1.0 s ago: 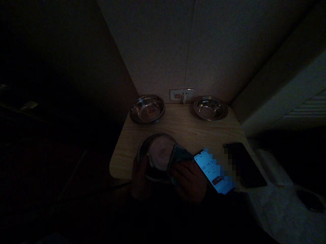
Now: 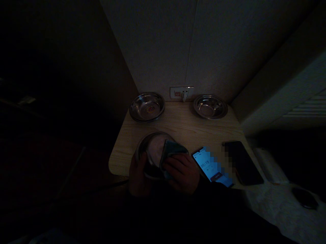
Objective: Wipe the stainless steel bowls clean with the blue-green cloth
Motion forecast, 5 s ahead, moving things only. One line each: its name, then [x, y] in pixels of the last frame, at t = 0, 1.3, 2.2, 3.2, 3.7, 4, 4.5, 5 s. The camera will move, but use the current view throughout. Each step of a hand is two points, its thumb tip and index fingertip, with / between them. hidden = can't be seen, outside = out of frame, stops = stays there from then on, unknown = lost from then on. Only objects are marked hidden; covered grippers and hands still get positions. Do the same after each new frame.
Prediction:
stainless steel bowl: [157, 155] [155, 155] [156, 155] [151, 158] stops
blue-green cloth: [172, 152] [162, 148] [163, 146] [160, 154] [160, 163] [174, 165] [168, 159] [166, 160]
left hand: [144, 151]/[143, 146] [144, 156]/[142, 149] [143, 153]/[141, 148] [141, 154]/[139, 149] [137, 153]/[137, 147] [133, 153]/[135, 147] [137, 153]/[142, 147] [137, 151]/[139, 146]
right hand: [164, 177]/[160, 164] [160, 174]/[154, 161] [157, 176]/[153, 163] [155, 179]/[151, 162] [162, 170]/[157, 155] [180, 159]/[172, 153] [168, 174]/[160, 166] [160, 176]/[153, 171]

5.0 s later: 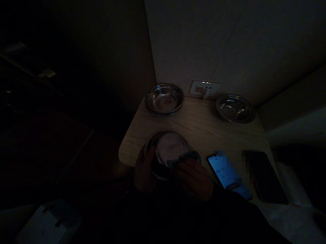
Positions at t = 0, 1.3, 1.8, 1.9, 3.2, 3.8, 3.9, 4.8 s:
blue-green cloth: [183, 160] [190, 158] [180, 153] [180, 154] [170, 155] [170, 154] [181, 159] [181, 148]
right hand: [176, 176]/[168, 169] [189, 171]/[182, 163] [169, 171]/[163, 164] [171, 172]/[164, 164] [168, 166]/[159, 154] [174, 147]/[166, 138] [186, 144]/[179, 135] [182, 156]/[176, 147]

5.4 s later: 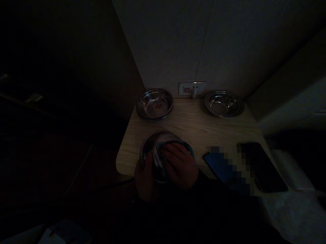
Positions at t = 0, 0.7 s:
stainless steel bowl: [161, 156] [172, 158]
blue-green cloth: [167, 150] [196, 179]
left hand: [150, 155]/[151, 154] [158, 151]/[158, 151]
right hand: [166, 167]/[160, 157] [203, 169]/[197, 160]

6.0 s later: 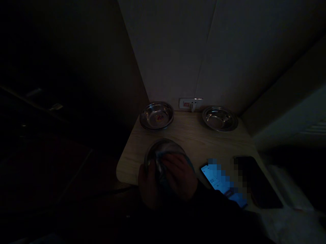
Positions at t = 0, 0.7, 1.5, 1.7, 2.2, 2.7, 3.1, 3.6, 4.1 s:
blue-green cloth: [163, 167] [166, 169] [168, 170] [176, 172] [183, 171] [179, 173] [175, 168] [172, 167] [170, 167]
right hand: [169, 173]/[159, 165] [169, 169]/[160, 162] [168, 170]/[159, 164] [177, 155]/[170, 150] [186, 155]/[181, 148] [184, 160]/[177, 153] [172, 175]/[164, 168] [174, 165]/[166, 159] [170, 171]/[162, 164]

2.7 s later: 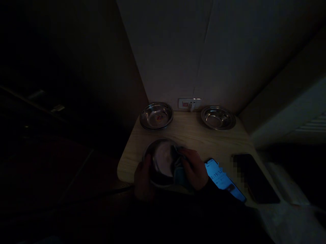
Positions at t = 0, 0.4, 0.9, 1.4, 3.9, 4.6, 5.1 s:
blue-green cloth: [179, 171] [175, 166] [172, 165] [170, 166] [168, 164] [178, 169] [171, 167]
right hand: [183, 158]/[177, 152] [172, 173]/[164, 166] [173, 164]/[166, 158] [170, 169]/[162, 163] [168, 168]/[159, 162] [181, 155]/[174, 149] [173, 158]/[165, 153]

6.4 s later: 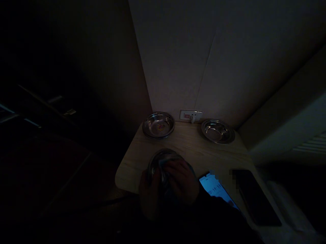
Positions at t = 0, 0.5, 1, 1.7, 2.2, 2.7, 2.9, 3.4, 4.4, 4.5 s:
blue-green cloth: [168, 178] [166, 179] [167, 179] [173, 184] [171, 182] [172, 179] [172, 180] [175, 179] [182, 183] [183, 183]
right hand: [171, 171]/[163, 166] [173, 174]/[164, 167] [174, 176]/[166, 169] [175, 175]/[168, 168] [174, 172]/[166, 166] [172, 172]/[165, 165] [172, 173]/[164, 166] [175, 163]/[168, 157] [186, 165]/[181, 158] [186, 165]/[181, 158]

